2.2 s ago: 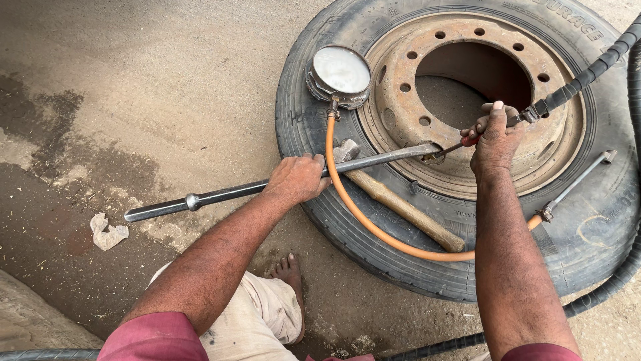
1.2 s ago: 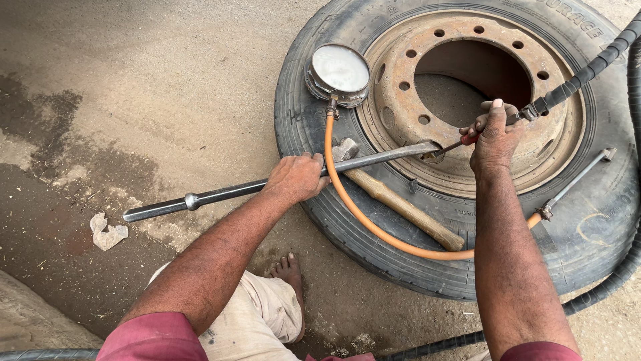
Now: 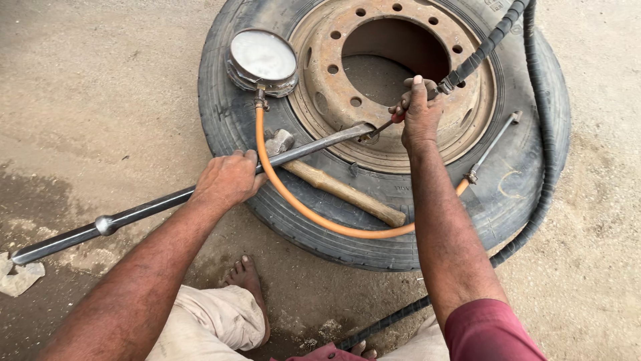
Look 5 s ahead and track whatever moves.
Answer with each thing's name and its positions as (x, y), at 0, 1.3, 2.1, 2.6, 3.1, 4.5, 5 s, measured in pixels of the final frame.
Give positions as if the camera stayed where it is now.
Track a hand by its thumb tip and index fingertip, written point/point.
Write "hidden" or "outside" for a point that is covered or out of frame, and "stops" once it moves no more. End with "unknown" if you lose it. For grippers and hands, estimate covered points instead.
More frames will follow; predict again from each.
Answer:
long steel tire lever: (215, 187) (235, 165) (220, 177) (215, 180) (216, 182) (232, 175) (240, 169)
black air hose with red inflator nozzle: (446, 86) (430, 78) (434, 87) stops
left hand: (265, 179)/(247, 165) (261, 172)/(244, 157) (263, 175)/(245, 161) (259, 188)/(235, 171) (242, 185)/(235, 175) (245, 181)/(243, 172) (252, 176)/(250, 169)
right hand: (418, 76)/(408, 86) (411, 81)/(405, 83) (448, 164)/(453, 160) (451, 168)/(454, 163) stops

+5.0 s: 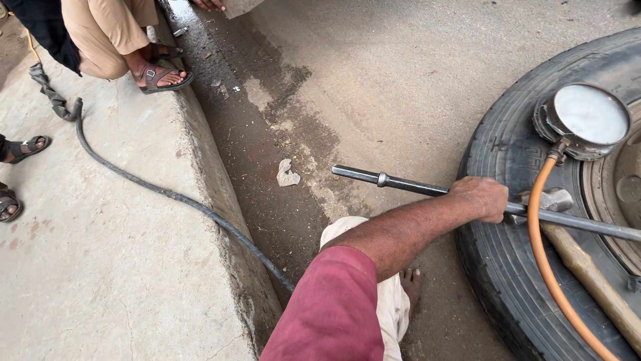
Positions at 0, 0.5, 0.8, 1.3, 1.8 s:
long steel tire lever: (481, 203) (473, 212) (446, 201) (440, 202) (445, 199)
left hand: (491, 215)/(490, 208) (467, 217)/(461, 208) (452, 212)/(445, 203) stops

